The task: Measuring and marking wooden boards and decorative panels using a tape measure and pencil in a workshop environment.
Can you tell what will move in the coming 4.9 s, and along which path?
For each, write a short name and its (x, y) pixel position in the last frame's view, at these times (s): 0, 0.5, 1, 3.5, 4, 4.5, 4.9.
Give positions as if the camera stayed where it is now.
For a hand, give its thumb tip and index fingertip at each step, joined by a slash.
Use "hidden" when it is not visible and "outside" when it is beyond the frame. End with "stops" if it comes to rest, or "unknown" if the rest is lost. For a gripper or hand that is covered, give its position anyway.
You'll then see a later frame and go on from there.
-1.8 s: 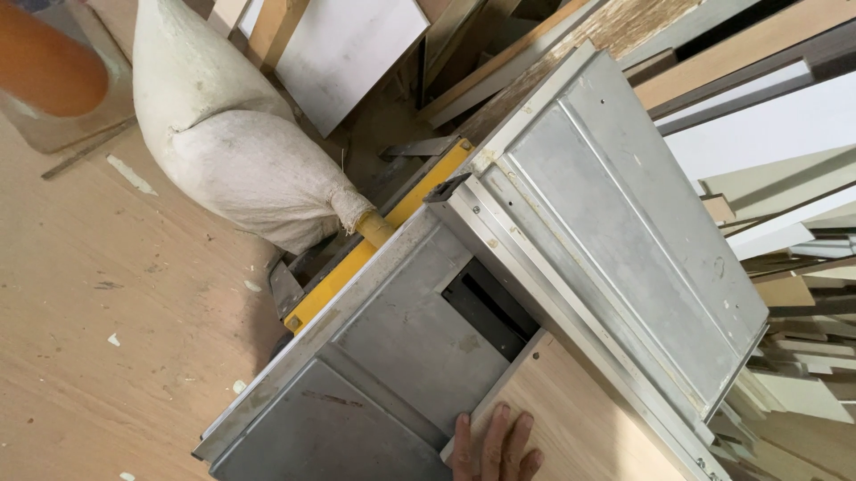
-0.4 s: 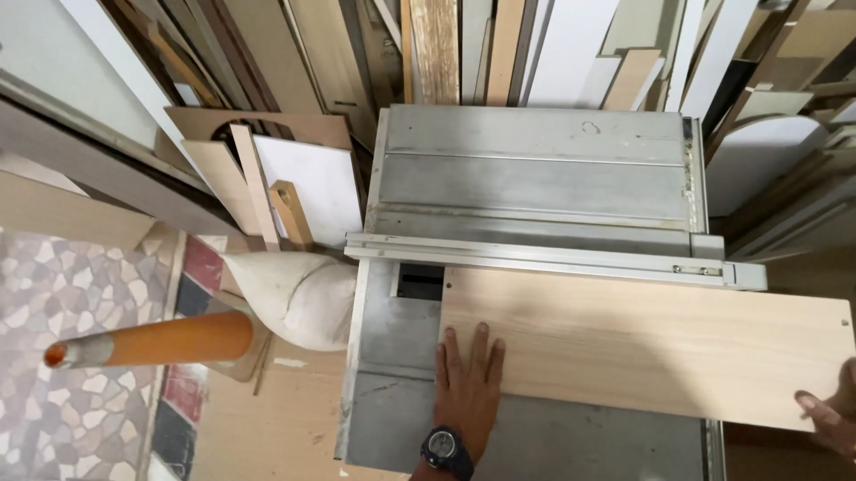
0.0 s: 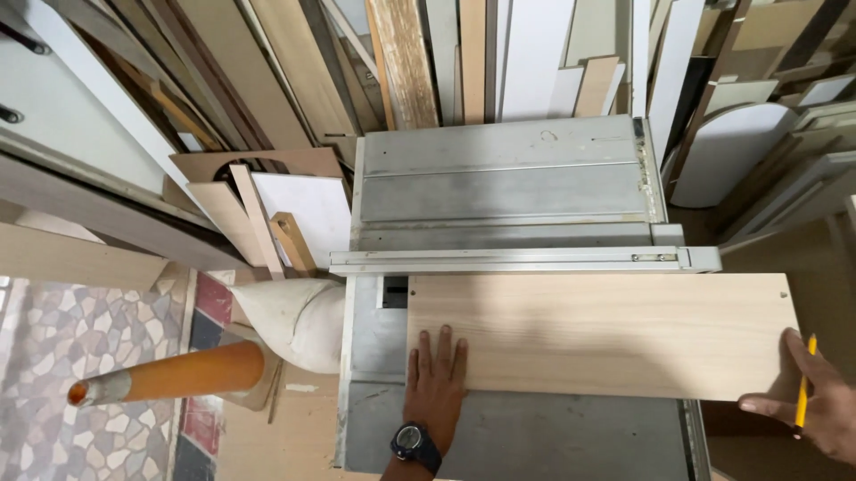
light wooden board: (599, 334) (593, 335) (580, 335) (457, 340) (487, 331) (497, 335) (495, 340)
yellow pencil: (805, 386) (798, 394) (772, 391) hidden (669, 388) (668, 388) (664, 394)
left hand: (460, 384)/(462, 340) (451, 387)/(456, 342) (436, 390)/(442, 342) (432, 386)/(391, 350) (419, 385)/(409, 347) (491, 399)/(477, 338) (487, 400)/(472, 341)
right hand: (747, 404)/(792, 334) (743, 411)/(776, 340) (724, 412)/(751, 346) unknown

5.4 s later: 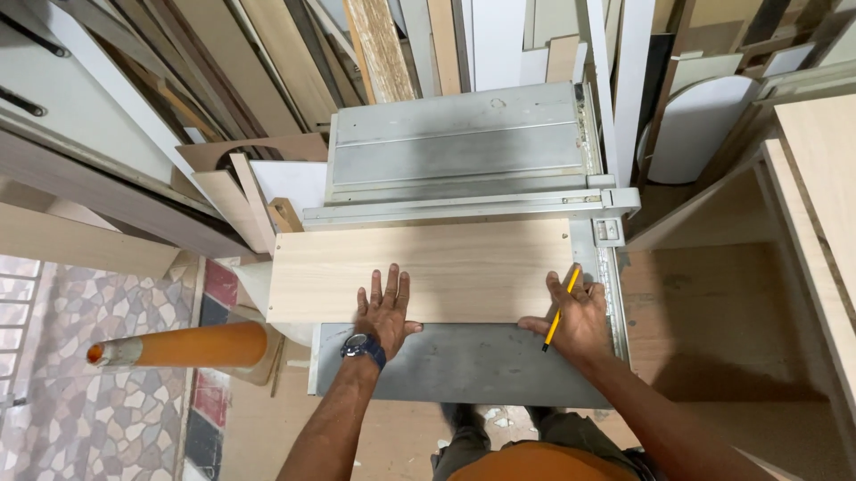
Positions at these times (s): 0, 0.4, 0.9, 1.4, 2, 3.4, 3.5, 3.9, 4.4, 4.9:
light wooden board: (421, 273) (411, 275) (402, 274) (393, 274) (382, 276) (358, 278) (357, 277) (350, 278) (339, 279) (330, 278)
yellow pencil: (560, 307) (549, 309) (538, 308) (527, 309) (513, 309) (486, 311) (483, 310) (477, 311) (468, 310) (458, 311)
left hand: (420, 326)/(406, 276) (416, 325)/(405, 277) (439, 326)/(434, 278) (433, 326)/(426, 278) (432, 326)/(424, 277) (434, 327)/(437, 279) (431, 327)/(436, 279) (429, 328)/(429, 279) (423, 327)/(422, 280) (419, 326)/(415, 280)
right hand: (517, 322)/(550, 274) (506, 323)/(538, 275) (496, 324)/(528, 275) (485, 324)/(518, 275) (474, 323)/(507, 276) (447, 324)/(481, 276) (445, 324)/(480, 276) (440, 324)/(474, 275) (430, 326)/(463, 276) (420, 320)/(451, 275)

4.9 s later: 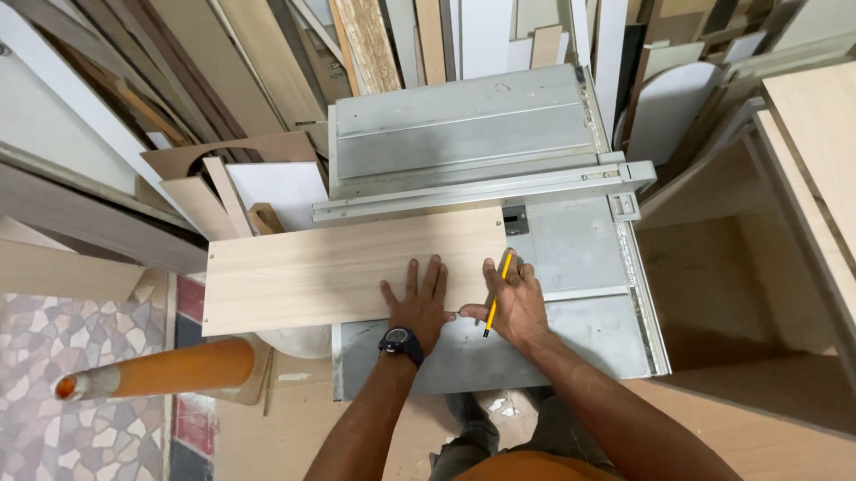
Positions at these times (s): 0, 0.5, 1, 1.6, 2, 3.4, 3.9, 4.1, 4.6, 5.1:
light wooden board: (357, 273) (354, 270) (350, 270) (346, 270) (342, 270) (369, 262) (426, 248) (427, 249) (417, 255) (415, 248)
right hand: (458, 307)/(485, 259) (455, 307)/(482, 260) (450, 311)/(478, 262) (448, 312)/(474, 264) (443, 312)/(475, 262) (463, 307)/(481, 263) (479, 302)/(503, 254) (482, 306)/(504, 254) (482, 302)/(498, 253) (476, 303)/(491, 256)

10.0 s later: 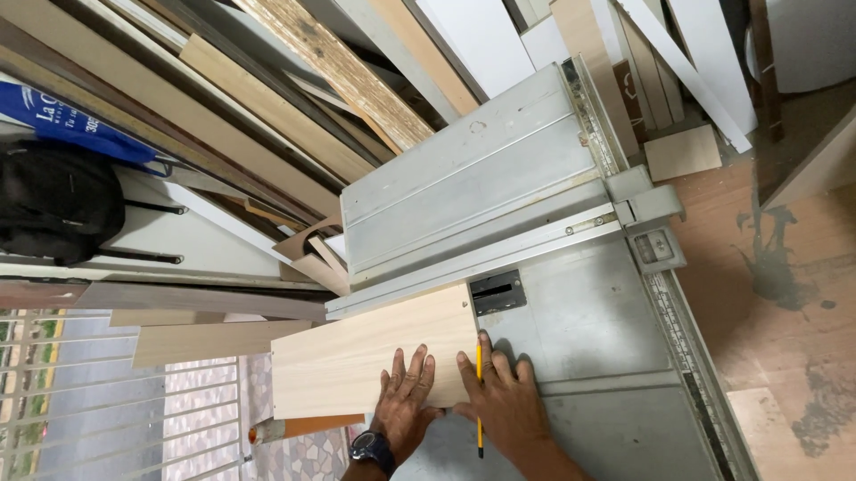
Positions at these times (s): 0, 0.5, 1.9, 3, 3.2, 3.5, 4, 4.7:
light wooden board: (379, 355) (377, 355) (377, 355) (376, 356) (375, 357) (373, 358) (364, 368) (350, 366)
left hand: (437, 413)/(431, 357) (436, 412)/(429, 357) (434, 410)/(429, 358) (433, 411)/(429, 360) (431, 411)/(428, 360) (435, 414)/(431, 360) (440, 417)/(431, 362) (289, 384)/(266, 374)
right hand: (455, 408)/(461, 355) (454, 408)/(459, 355) (454, 408)/(458, 354) (453, 408)/(458, 356) (453, 409)/(457, 357) (452, 413)/(460, 359) (447, 414)/(458, 365) (444, 413)/(439, 364)

